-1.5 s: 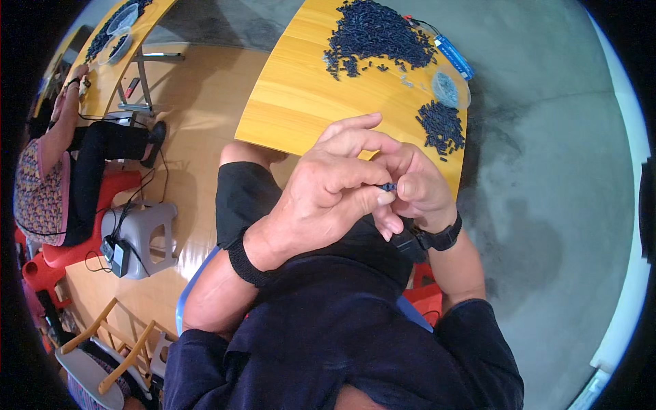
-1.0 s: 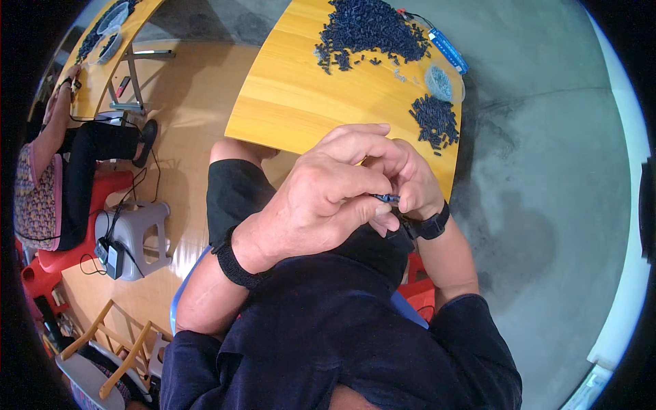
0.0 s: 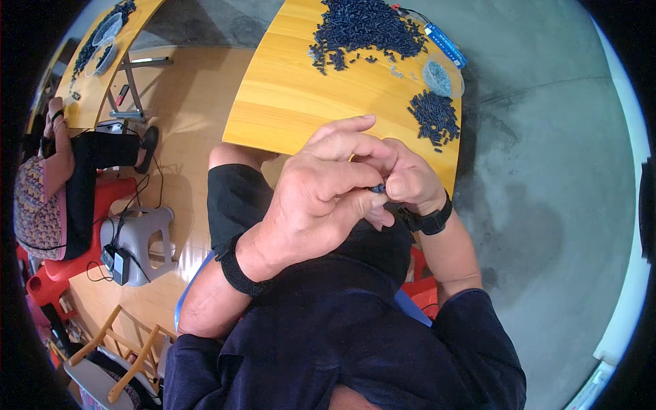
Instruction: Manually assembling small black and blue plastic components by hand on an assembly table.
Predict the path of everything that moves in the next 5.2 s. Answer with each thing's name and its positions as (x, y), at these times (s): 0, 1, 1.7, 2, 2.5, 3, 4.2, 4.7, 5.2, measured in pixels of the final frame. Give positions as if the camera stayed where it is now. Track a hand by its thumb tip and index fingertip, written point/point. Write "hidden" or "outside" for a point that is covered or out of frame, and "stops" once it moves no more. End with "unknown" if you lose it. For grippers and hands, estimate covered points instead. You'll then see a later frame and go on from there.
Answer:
small black plastic assembly: (378, 189) (379, 169) (366, 170) (361, 170) (354, 171) (349, 147) hidden hidden hidden
left hand: (375, 198)/(381, 191) (379, 183)/(389, 171) (368, 182)/(376, 173) (360, 188)/(361, 184) (354, 179)/(352, 179) (338, 164)/(336, 148) (302, 103)/(284, 83) stops
right hand: (385, 192)/(337, 176) (378, 162)/(350, 173) (370, 159)/(369, 202) (366, 158)/(357, 203) (360, 144)/(339, 194) (354, 145)/(353, 158) (380, 70)/(382, 70) (369, 67)/(368, 62) (368, 81)/(367, 78)

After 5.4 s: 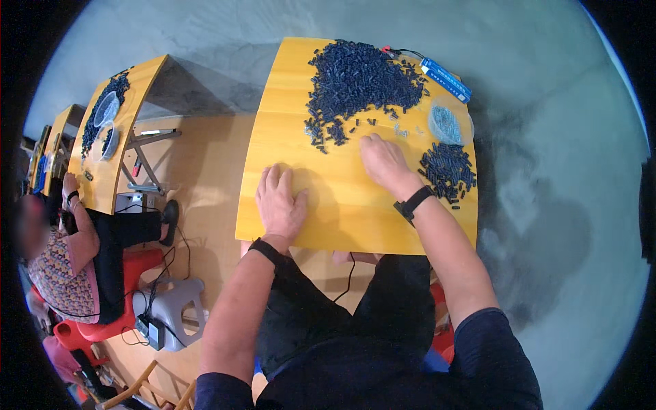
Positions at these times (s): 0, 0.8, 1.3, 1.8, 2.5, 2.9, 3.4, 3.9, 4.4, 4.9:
small black plastic sleeve: hidden hidden hidden hidden hidden hidden (327, 214) (326, 212) (331, 197) (337, 210)
tiny light blue insert: hidden hidden hidden hidden hidden hidden hidden hidden (369, 157) (352, 211)
left hand: (300, 193)/(287, 170) (334, 184)/(335, 185) (342, 216)/(345, 223) (340, 229)/(344, 229) (332, 223)/(333, 223) (331, 220)/(331, 218) (329, 218)/(329, 216) (328, 216)/(329, 212) (330, 202)/(333, 198) (346, 212)/(352, 211)
right hand: (372, 152)/(370, 149) (354, 175)/(355, 171) (349, 226)/(349, 224) (347, 229)/(343, 227) (413, 142)/(411, 141) (403, 138)/(402, 137) (389, 145)/(388, 142) (382, 153)/(384, 153) (374, 158)/(368, 157) (358, 215)/(356, 211)

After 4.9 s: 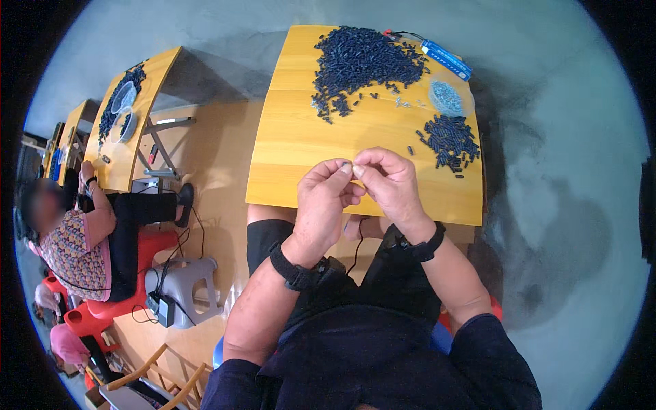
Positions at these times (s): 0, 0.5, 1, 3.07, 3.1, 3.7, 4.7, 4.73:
small black plastic sleeve: (340, 168) (346, 179) (352, 191) (339, 201) (339, 201) (333, 197) (342, 219) (341, 219)
tiny light blue insert: (353, 165) (354, 182) (365, 192) (342, 203) (342, 203) (336, 196) (344, 218) (343, 217)
left hand: (347, 166)/(353, 166) (347, 184)/(350, 177) (353, 200)/(353, 185) (324, 190)/(337, 205) (324, 190)/(336, 205) (318, 186)/(333, 206) (346, 231)/(350, 221) (345, 231)/(350, 221)
right hand: (358, 169)/(356, 165) (361, 187)/(358, 188) (372, 192)/(371, 193) (351, 205)/(348, 207) (351, 205)/(347, 207) (340, 202)/(341, 200) (351, 222)/(346, 219) (350, 222)/(346, 218)

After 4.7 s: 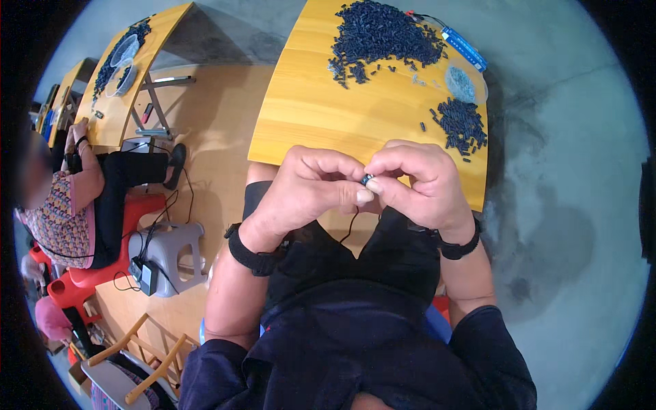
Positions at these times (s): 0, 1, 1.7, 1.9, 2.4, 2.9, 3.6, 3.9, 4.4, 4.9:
small black plastic sleeve: (366, 179) (365, 185) (365, 179) (363, 180) (361, 172) (349, 168) (343, 162) (343, 162) (344, 155) (358, 167)
tiny light blue insert: (368, 178) hidden (368, 178) (367, 176) (363, 172) (352, 168) (344, 162) (346, 162) (346, 155) (360, 167)
left hand: (368, 193)/(373, 183) (366, 196)/(370, 187) (365, 189)/(370, 179) (366, 189)/(369, 180) (364, 183)/(367, 177) (351, 176)/(354, 173) (347, 169)/(349, 163) (347, 171)/(349, 165) (346, 165)/(348, 158) (357, 178)/(361, 164)
right hand: (376, 183)/(373, 179) (379, 188)/(376, 183) (379, 182)/(378, 181) (378, 183)/(374, 180) (375, 186)/(368, 177) (379, 123)/(377, 123) (395, 74)/(394, 75) (395, 76)/(396, 76) (391, 80)/(388, 82) (391, 150)/(386, 147)

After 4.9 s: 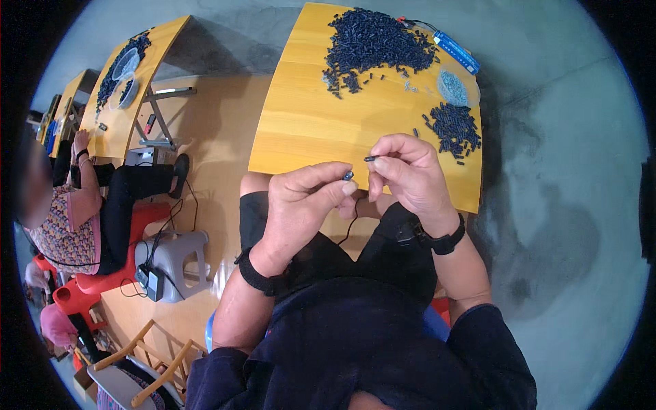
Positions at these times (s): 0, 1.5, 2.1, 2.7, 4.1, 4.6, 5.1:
small black plastic sleeve: (347, 175) (356, 199) (358, 198) (355, 196) (366, 207) (374, 215) (380, 213)
small black plastic plug: (370, 159) (359, 204) (362, 200) (357, 199) (363, 213) (370, 222) (377, 221)
left hand: (347, 186)/(350, 173) (353, 211)/(359, 202) (358, 209)/(360, 200) (352, 207)/(353, 198) (359, 221)/(361, 209) (368, 235)/(368, 224) (373, 236)/(377, 216)
right hand: (378, 158)/(373, 155) (371, 202)/(362, 202) (371, 200)/(363, 197) (366, 196)/(360, 200) (374, 205)/(366, 206) (377, 216)/(355, 226) (385, 219)/(358, 225)

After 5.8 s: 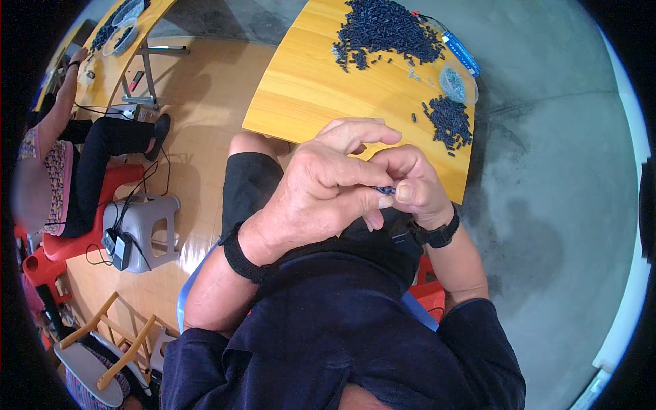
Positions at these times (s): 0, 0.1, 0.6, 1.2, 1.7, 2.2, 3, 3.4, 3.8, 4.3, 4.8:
small black plastic sleeve: (384, 190) (385, 190) (388, 197) (383, 198) hidden hidden (425, 110) stops
left hand: (383, 200)/(395, 183) (384, 202)/(395, 184) (391, 213)/(396, 197) (392, 208)/(401, 196) (362, 181)/(376, 170) (339, 132)/(334, 107) (328, 108)/(315, 84) stops
right hand: (402, 189)/(371, 195) (402, 190)/(371, 196) (394, 197)/(376, 206) (384, 196)/(367, 205) (371, 162)/(355, 190) (399, 123)/(409, 123) (415, 81)/(415, 81) (408, 72)/(407, 69) (417, 75)/(418, 79) (413, 66)/(415, 69) (399, 60)/(397, 61)

